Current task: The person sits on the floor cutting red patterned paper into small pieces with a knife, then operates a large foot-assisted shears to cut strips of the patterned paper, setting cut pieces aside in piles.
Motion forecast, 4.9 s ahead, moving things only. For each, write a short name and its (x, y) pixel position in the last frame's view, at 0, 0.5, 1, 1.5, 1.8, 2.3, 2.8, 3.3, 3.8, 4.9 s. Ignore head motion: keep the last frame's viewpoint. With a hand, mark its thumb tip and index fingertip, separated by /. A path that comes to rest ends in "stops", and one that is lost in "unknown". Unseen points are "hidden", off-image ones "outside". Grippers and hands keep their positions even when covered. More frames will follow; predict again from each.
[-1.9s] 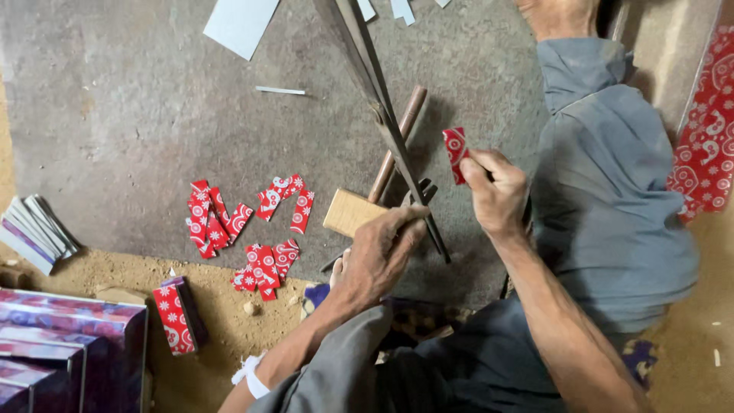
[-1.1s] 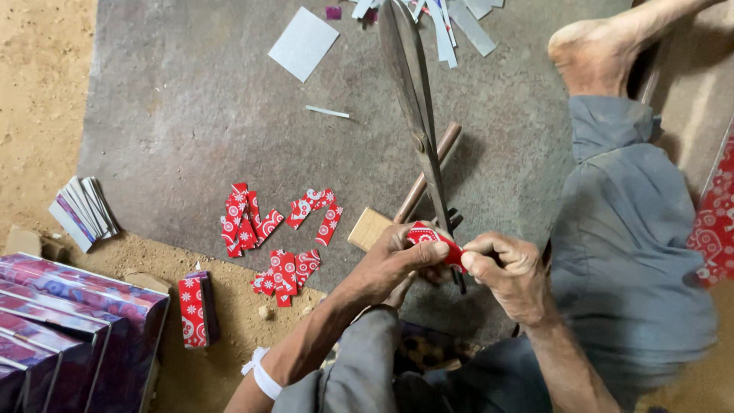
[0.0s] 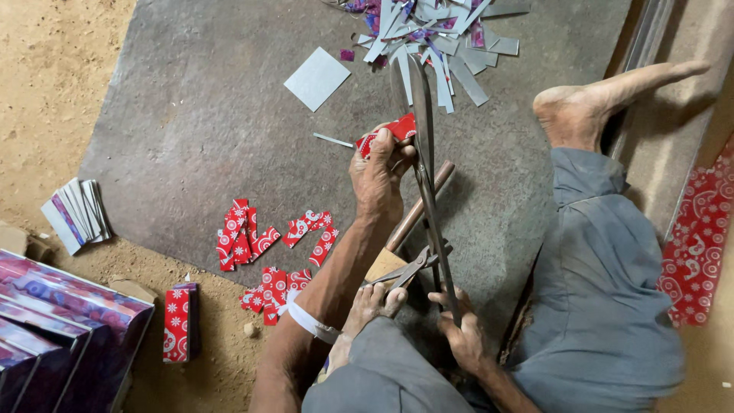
red patterned strip with white arcs: (388, 134) (388, 134) (390, 133) (391, 147) (390, 144) (388, 132) (385, 125) (388, 131) (399, 111) (405, 107)
left hand: (381, 136)/(389, 127) (383, 133)/(391, 127) (384, 132)/(393, 127) (386, 147)/(394, 145) (385, 140)/(394, 142) (385, 126)/(395, 128) (381, 130)/(386, 129) (385, 135)/(389, 141) (393, 113)/(394, 121) (394, 128)/(392, 91)
right hand: (442, 319)/(433, 297) (438, 314)/(438, 282) (434, 305)/(433, 287) (447, 324)/(448, 283) (446, 321)/(446, 281) (444, 318)/(442, 285) (441, 316)/(441, 285) (449, 329)/(448, 287) (446, 324)/(446, 285) (438, 314)/(439, 291)

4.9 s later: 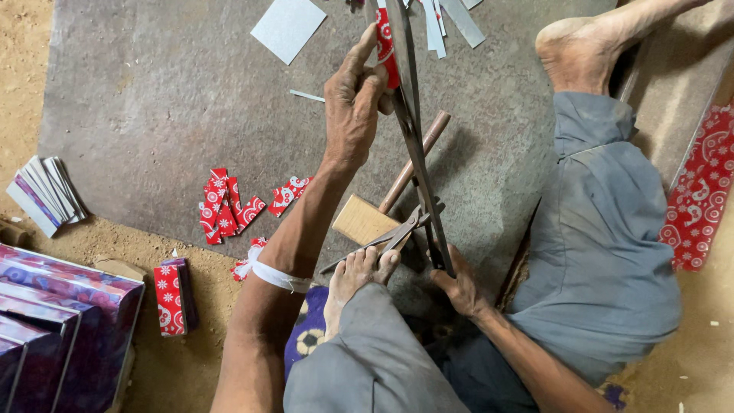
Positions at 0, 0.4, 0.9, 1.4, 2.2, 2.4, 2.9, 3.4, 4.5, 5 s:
red patterned strip with white arcs: (387, 49) (387, 48) (390, 55) (393, 65) (393, 65) (391, 65) (398, 83) stops
left hand: (376, 76)/(371, 31) (378, 74)/(372, 30) (383, 80)/(375, 38) (387, 88)/(382, 48) (383, 78)/(381, 47) (383, 54)/(383, 53) (388, 72)/(388, 76) (388, 75)/(394, 75) (381, 61)/(387, 70) (384, 68)/(394, 74)
right hand: (433, 272)/(434, 248) (431, 265)/(433, 252) (447, 284)/(447, 246) (440, 279)/(437, 240) (433, 267)/(436, 249) (434, 268)/(440, 242) (447, 282)/(448, 245) (443, 278)/(443, 239) (451, 286)/(448, 248) (443, 280)/(445, 242)

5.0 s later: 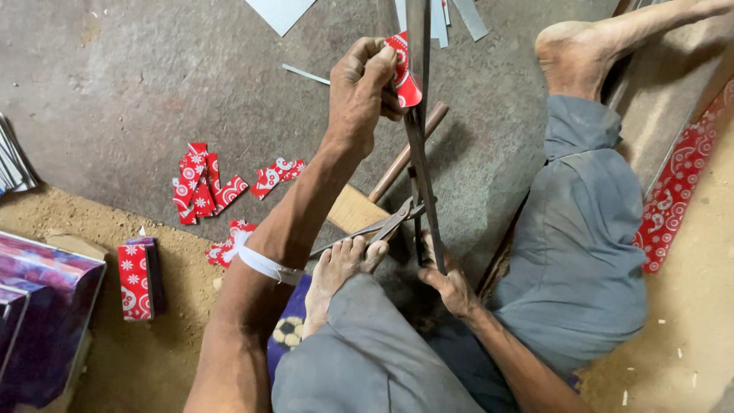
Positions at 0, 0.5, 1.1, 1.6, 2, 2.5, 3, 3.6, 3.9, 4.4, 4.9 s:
red patterned strip with white arcs: (403, 70) (403, 71) (404, 69) (409, 95) (411, 94) (404, 90) (390, 81) (405, 77) (404, 73) (406, 66) (409, 64)
left hand: (388, 51)/(396, 58) (386, 51)/(396, 58) (386, 49)/(396, 57) (387, 80)/(393, 90) (386, 77)/(393, 88) (384, 67)/(389, 78) (379, 51)/(379, 65) (381, 87)/(383, 73) (381, 78)/(383, 67) (378, 63)/(386, 58) (378, 59)/(386, 53)
right hand: (424, 273)/(427, 236) (423, 269)/(424, 233) (415, 256)/(418, 244) (425, 274)/(428, 233) (422, 272)/(425, 230) (419, 271)/(422, 232) (415, 266)/(419, 233) (421, 276)/(426, 237) (421, 274)/(424, 235) (417, 270)/(415, 238) (410, 261)/(413, 244)

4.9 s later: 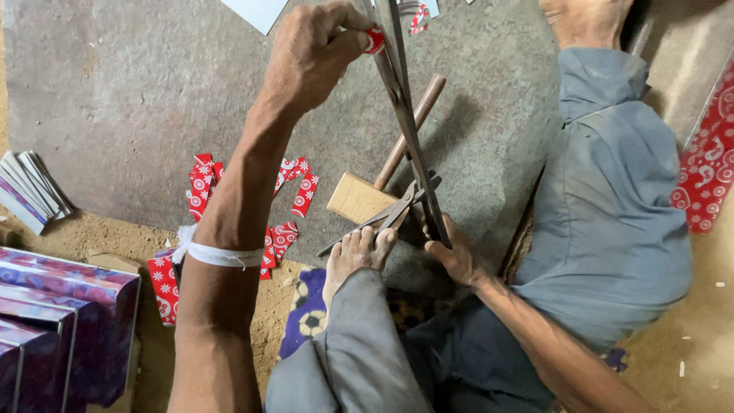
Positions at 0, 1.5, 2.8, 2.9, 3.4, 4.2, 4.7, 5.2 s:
red patterned strip with white arcs: (372, 42) (473, 243) (488, 195) (477, 193) (472, 202) stops
small bunch of red floral strips: (275, 177) (275, 177) (275, 177) (275, 177) (275, 177) (287, 172) (281, 166) (301, 174)
curled thin offcut: (419, 17) (419, 17) (419, 17) (419, 17) (469, 159) (381, 75) hidden hidden
left hand: (359, 40)/(367, 32) (432, 228)/(439, 213) (448, 253)/(447, 240) (453, 258)/(454, 244) (439, 262)/(433, 242) (286, 181)/(275, 176) (280, 173)/(271, 166) (303, 183)/(305, 190)
right hand: (428, 244)/(429, 227) (438, 236)/(438, 238) (476, 191)/(482, 195) (470, 188)/(477, 191) (465, 144)/(471, 136) (449, 167)/(454, 156) (444, 196)/(447, 180) (438, 208)/(437, 189)

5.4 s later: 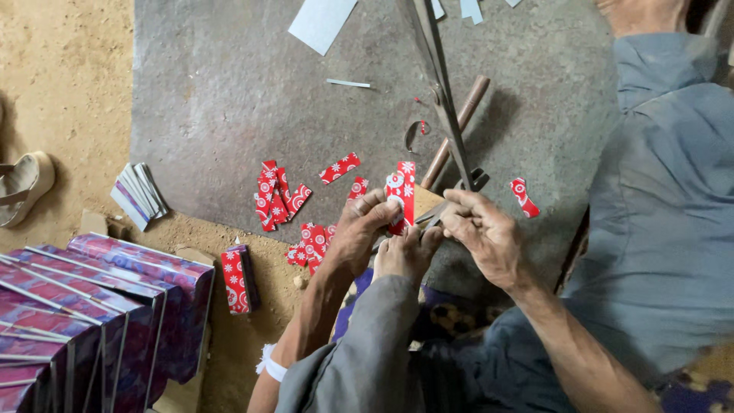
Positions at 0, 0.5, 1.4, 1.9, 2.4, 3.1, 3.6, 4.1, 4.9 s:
small bunch of red floral strips: (401, 196) (431, 220) (445, 224) (425, 222) (464, 229) (444, 233) (443, 237) (431, 229) (446, 229)
left hand: (391, 205)/(399, 202) (411, 222)/(419, 216) (357, 199)/(346, 198) (414, 214)/(415, 212) (423, 253)/(431, 235) (357, 252)/(356, 244) (435, 226)/(419, 197) (419, 207)/(411, 184) (439, 218)/(432, 189)
right hand: (453, 218)/(451, 192) (454, 209)/(449, 199) (450, 215)/(447, 206) (432, 209)/(426, 199) (467, 220)/(463, 211) (448, 222)/(441, 214) (443, 237)/(435, 226) (434, 248)/(437, 207) (435, 251)/(439, 225)

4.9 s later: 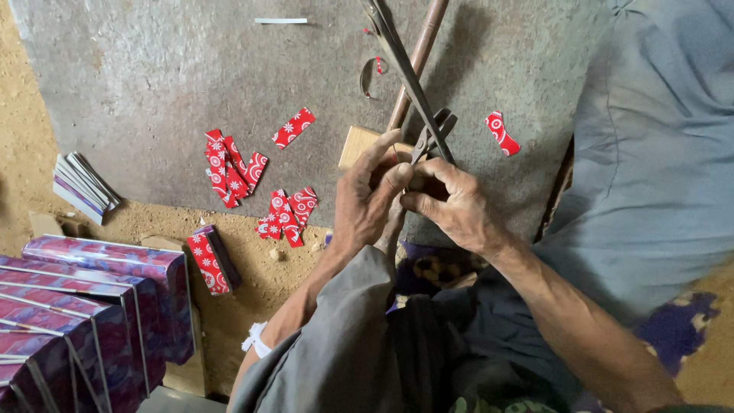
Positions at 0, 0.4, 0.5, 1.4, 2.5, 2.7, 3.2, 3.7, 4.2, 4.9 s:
large metal shears: (385, 34) (385, 34) (385, 34) (385, 34) (385, 34) (385, 34) (385, 34) (399, 26) (399, 26) (399, 20)
small bunch of red floral strips: (408, 181) (401, 176) (397, 161) (487, 125) (464, 135) (446, 124) (354, 40) outside outside outside
left hand: (403, 168)/(393, 135) (400, 167)/(389, 135) (405, 167)/(393, 134) (449, 162)/(441, 128) (452, 131)/(455, 138) (437, 122)/(439, 138) (343, 37)/(368, 34) outside outside outside
right hand: (403, 205)/(404, 175) (404, 209)/(410, 179) (411, 193)/(414, 173) (499, 118)/(497, 116) (479, 135)/(468, 123) (477, 144)/(470, 140) (466, 162)/(468, 136) (470, 194)/(466, 161) (471, 198)/(461, 163) (468, 197)/(459, 168)

